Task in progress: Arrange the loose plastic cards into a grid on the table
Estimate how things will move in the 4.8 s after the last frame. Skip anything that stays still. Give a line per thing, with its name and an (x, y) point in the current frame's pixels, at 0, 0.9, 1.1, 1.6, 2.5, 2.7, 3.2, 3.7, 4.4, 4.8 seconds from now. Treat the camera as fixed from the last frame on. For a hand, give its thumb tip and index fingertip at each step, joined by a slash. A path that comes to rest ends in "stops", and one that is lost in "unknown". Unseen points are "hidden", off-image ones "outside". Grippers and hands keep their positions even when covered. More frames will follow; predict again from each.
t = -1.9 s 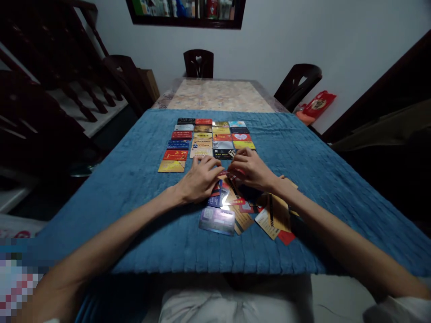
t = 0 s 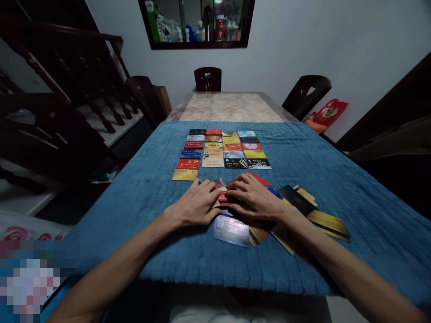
beige printed card: hidden (216, 205) (217, 205) (215, 202) (217, 191) (219, 191) (219, 190) (220, 188) (220, 183) (221, 183)
left hand: (221, 210)/(223, 197) (215, 210)/(221, 201) (218, 208)/(226, 197) (210, 212)/(209, 206) (210, 196)/(215, 201) (209, 191)/(214, 196) (206, 189)/(212, 195) (206, 189)/(218, 185) (208, 183)/(214, 178) (209, 184)/(215, 178)
right hand: (228, 206)/(221, 196) (222, 210)/(220, 200) (219, 211)/(217, 202) (224, 206)/(220, 202) (227, 195)/(219, 192) (228, 191)/(219, 189) (231, 188)/(222, 184) (230, 188)/(222, 183) (230, 190)/(223, 175) (230, 189)/(225, 173)

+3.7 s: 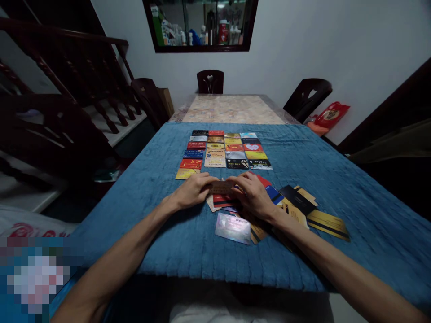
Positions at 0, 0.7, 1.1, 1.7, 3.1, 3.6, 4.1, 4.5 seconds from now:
beige printed card: (222, 188) (223, 182) (224, 182) (223, 178) (216, 161) stops
left hand: (209, 188)/(220, 184) (211, 182)/(217, 177) (211, 183)/(217, 177) (212, 187)/(220, 171) (209, 166)/(211, 166) stops
right hand: (232, 187)/(224, 182) (232, 189)/(225, 174) (231, 188)/(227, 173) (231, 184)/(228, 172) (223, 165)/(222, 165) stops

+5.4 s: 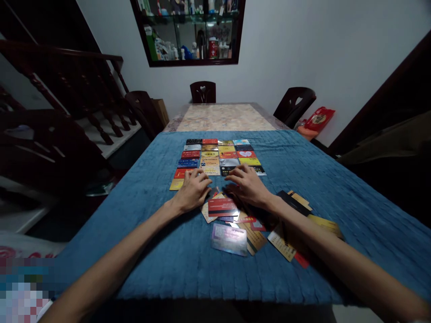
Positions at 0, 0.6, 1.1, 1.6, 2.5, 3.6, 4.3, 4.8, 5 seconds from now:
red card with stripe: (222, 207) (222, 207) (222, 206) (223, 203) (221, 195) (222, 193) (219, 189) (217, 184) (213, 178)
left hand: (210, 188)/(212, 186) (217, 207)/(219, 200) (219, 217)/(220, 206) (216, 210)/(218, 206) (209, 199)/(217, 198) (213, 195)/(218, 192) (207, 190)/(216, 186) (206, 188)/(213, 177) (205, 186)/(210, 170)
right hand: (227, 185)/(223, 180) (231, 209)/(224, 195) (232, 217)/(225, 204) (232, 209)/(226, 204) (233, 195)/(224, 189) (233, 194)/(225, 188) (232, 194)/(226, 183) (230, 187)/(225, 178) (225, 182)/(220, 170)

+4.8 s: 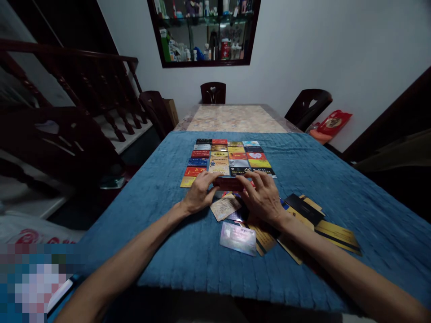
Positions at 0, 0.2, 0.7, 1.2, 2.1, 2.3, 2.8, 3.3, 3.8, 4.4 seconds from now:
red card with stripe: (228, 183) (225, 176) (208, 162) (200, 151) stops
left hand: (217, 186)/(224, 175) (216, 184)/(222, 169) (199, 170)/(205, 156) (193, 159)/(197, 149) (194, 158)/(197, 156) (194, 158)/(196, 158) (194, 157)/(197, 156) (194, 154)/(196, 154) (207, 169)/(209, 171) (218, 200)/(219, 197)
right hand: (241, 187)/(236, 177) (236, 182)/(231, 170) (218, 170)/(214, 156) (209, 158)/(207, 147) (208, 157)/(207, 156) (208, 157)/(207, 156) (209, 157)/(207, 155) (217, 156)/(213, 153) (227, 162)/(225, 165) (232, 196)/(227, 191)

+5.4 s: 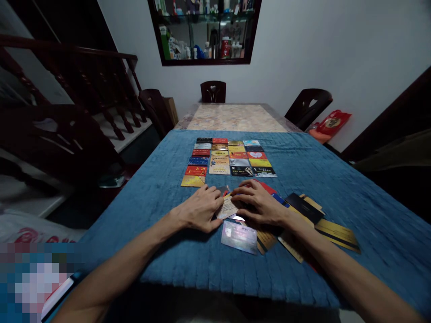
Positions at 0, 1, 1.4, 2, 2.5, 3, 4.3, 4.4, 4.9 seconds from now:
beige printed card: (227, 208) (227, 204) (226, 196) (224, 193) (226, 190) (226, 187) (219, 165) stops
left hand: (221, 220)/(219, 209) (218, 211)/(216, 213) (216, 197)/(219, 203) (214, 191)/(219, 192) (212, 194)/(222, 185) (215, 188)/(222, 184) (212, 171)/(213, 170) stops
right hand: (235, 213)/(231, 205) (234, 207)/(229, 205) (237, 194)/(227, 192) (236, 191)/(230, 185) (239, 190)/(230, 183) (238, 192)/(230, 176) (227, 172)/(226, 166) (227, 173)/(227, 167) (228, 173)/(227, 170)

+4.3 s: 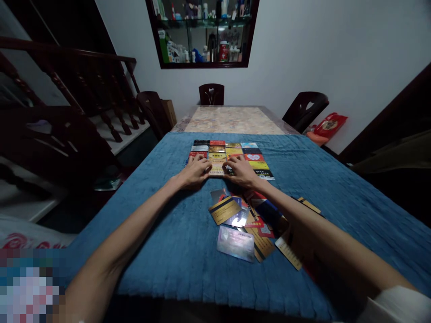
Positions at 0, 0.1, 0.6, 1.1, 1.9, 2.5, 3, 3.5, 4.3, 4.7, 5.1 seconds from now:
gold card with black stripe: (224, 210) (224, 210) (224, 210) (224, 210) (224, 210) (224, 210) (225, 218) (224, 217) (226, 206) (225, 201) (226, 201)
left hand: (209, 174)/(210, 173) (209, 175)/(210, 173) (210, 174)/(211, 175) (212, 175)/(213, 176) (210, 184)/(213, 184) (216, 202)/(220, 199) (224, 225)/(222, 211) (221, 223)/(221, 212) (215, 205)/(217, 210) (212, 201)/(214, 207) (212, 201)/(215, 206)
right hand: (224, 176)/(224, 169) (224, 176)/(224, 170) (225, 176)/(224, 173) (225, 175)/(224, 175) (227, 175)/(223, 171) (234, 200)/(229, 192) (234, 217)/(226, 208) (234, 217)/(226, 208) (233, 198)/(225, 198) (233, 196)/(229, 198) (232, 196)/(230, 199)

